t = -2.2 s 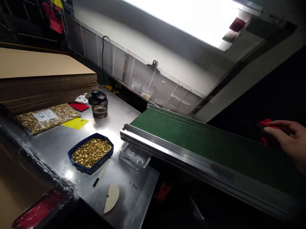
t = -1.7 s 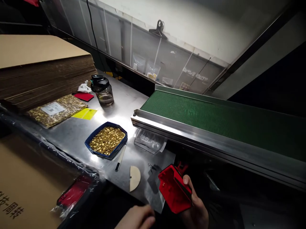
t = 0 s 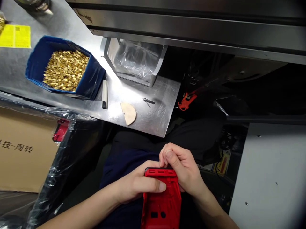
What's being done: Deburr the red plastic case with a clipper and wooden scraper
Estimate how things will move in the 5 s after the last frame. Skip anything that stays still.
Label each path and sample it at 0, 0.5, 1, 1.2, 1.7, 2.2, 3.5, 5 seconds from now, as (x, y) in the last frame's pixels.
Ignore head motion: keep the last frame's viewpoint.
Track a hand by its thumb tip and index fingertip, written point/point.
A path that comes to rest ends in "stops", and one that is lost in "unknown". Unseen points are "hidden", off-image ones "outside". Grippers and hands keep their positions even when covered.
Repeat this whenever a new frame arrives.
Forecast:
red plastic case with black trim: (161, 198) (161, 197) (161, 194) (161, 195) (162, 196) (163, 198) (163, 200) (154, 151)
left hand: (167, 190)/(173, 191) (167, 189)/(176, 187) (166, 184)/(177, 183) (167, 184)/(176, 182) (167, 185)/(181, 178) (171, 184)/(179, 177) (174, 189)/(182, 189) (137, 142)/(148, 125)
right hand: (166, 151)/(166, 168) (169, 148)/(170, 166) (171, 147)/(167, 160) (171, 149)/(165, 160) (188, 153)/(178, 161) (179, 169)/(154, 165) (169, 155)/(163, 169) (166, 149)/(159, 142)

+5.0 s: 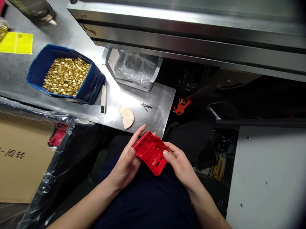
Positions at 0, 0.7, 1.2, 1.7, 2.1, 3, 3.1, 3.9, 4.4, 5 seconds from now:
red plastic case with black trim: (152, 153) (152, 153) (156, 149) (162, 147) (137, 163) (139, 186) (139, 187) (140, 188) (142, 189) (139, 181)
small metal nail clipper: (146, 106) (146, 106) (146, 106) (146, 106) (146, 106) (142, 164) (138, 168) (137, 168) (139, 169) (136, 172)
left hand: (136, 144)/(146, 129) (150, 169)/(150, 131) (156, 165)/(150, 130) (151, 151)/(154, 132) (123, 153)/(138, 135) (131, 189)/(148, 155) (135, 191)/(149, 155) (140, 192)/(151, 157) (149, 193)/(154, 157) (138, 200)/(148, 151)
right hand: (163, 151)/(157, 145) (166, 186)/(172, 153) (165, 176)/(168, 137) (178, 142)/(168, 152) (158, 124)/(156, 127) (149, 169)/(146, 162) (147, 175)/(143, 169) (145, 176)/(141, 168) (148, 175)/(143, 171) (143, 178)/(138, 176)

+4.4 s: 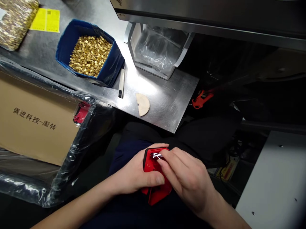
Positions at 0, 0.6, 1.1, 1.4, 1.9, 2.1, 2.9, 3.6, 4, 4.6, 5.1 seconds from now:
red plastic case with black trim: (157, 175) (155, 167) (155, 167) (156, 170) (155, 178) (155, 178) (155, 176) (155, 168) (156, 165) (155, 166) (154, 162)
small metal nail clipper: (158, 156) (154, 158) (154, 157) (161, 152) (154, 156) (153, 155) (154, 153) (157, 160) (155, 163) (161, 156) (167, 105)
left hand: (166, 181)/(168, 147) (156, 185)/(163, 140) (157, 185)/(164, 140) (153, 173)/(165, 143) (153, 173)/(172, 152) (154, 173)/(173, 154) (154, 172)/(173, 160) (151, 196)/(163, 141) (156, 203)/(163, 141) (157, 190)/(161, 140) (160, 168)/(159, 135)
right hand: (164, 163)/(158, 158) (158, 164)/(153, 162) (159, 162)/(153, 163) (165, 162)/(161, 154) (164, 165)/(157, 154) (165, 164)/(157, 154) (168, 162)/(159, 151) (161, 166)/(157, 163) (157, 170)/(153, 168) (164, 159)/(162, 157) (164, 107)/(168, 101)

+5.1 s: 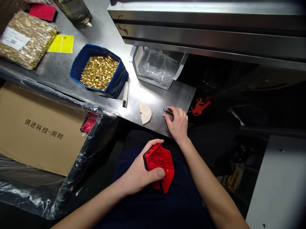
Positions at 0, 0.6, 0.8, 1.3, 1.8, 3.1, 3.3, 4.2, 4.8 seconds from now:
red plastic case with black trim: (159, 167) (162, 159) (166, 154) (170, 159) (155, 170) (143, 149) stops
half-round wooden scraper: (145, 113) (145, 113) (145, 113) (145, 113) (145, 113) (150, 151) (148, 141) (150, 153) (152, 155)
left hand: (165, 173)/(163, 142) (168, 155)/(162, 141) (164, 140)/(165, 136) (158, 138)/(165, 143) (150, 151)/(164, 137) (140, 129)/(148, 135) (140, 130)/(148, 136) (143, 129)/(150, 136) (145, 129)/(152, 135)
right hand: (166, 115)/(169, 109) (169, 184)/(166, 173) (169, 170)/(166, 173) (185, 146)/(176, 152) (157, 135)/(158, 145) (153, 152)/(156, 153) (149, 146)/(152, 147) (155, 156)/(158, 156) (155, 155)/(154, 153)

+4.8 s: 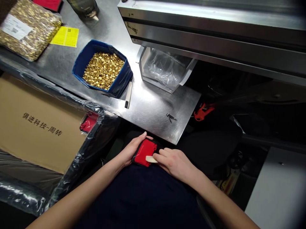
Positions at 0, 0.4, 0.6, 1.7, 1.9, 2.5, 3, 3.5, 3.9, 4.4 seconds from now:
half-round wooden scraper: (152, 160) (147, 157) (155, 151) (151, 152) (151, 156) (150, 153) (152, 159) (153, 149) (162, 136) (150, 116)
left hand: (146, 132)/(152, 139) (146, 131)/(152, 138) (146, 131)/(152, 138) (147, 132)/(152, 139) (147, 132)/(152, 139) (146, 132)/(151, 139) (147, 132)/(152, 139) (147, 131)/(152, 139) (142, 129)/(149, 135) (138, 133)/(147, 132)
right hand: (154, 159)/(154, 157) (154, 160)/(155, 158) (156, 157)/(157, 157) (155, 158)/(157, 159) (156, 158)/(158, 160) (155, 158)/(157, 159) (155, 159)/(158, 160) (154, 156)/(156, 156) (159, 136)/(160, 136) (204, 115)/(200, 111)

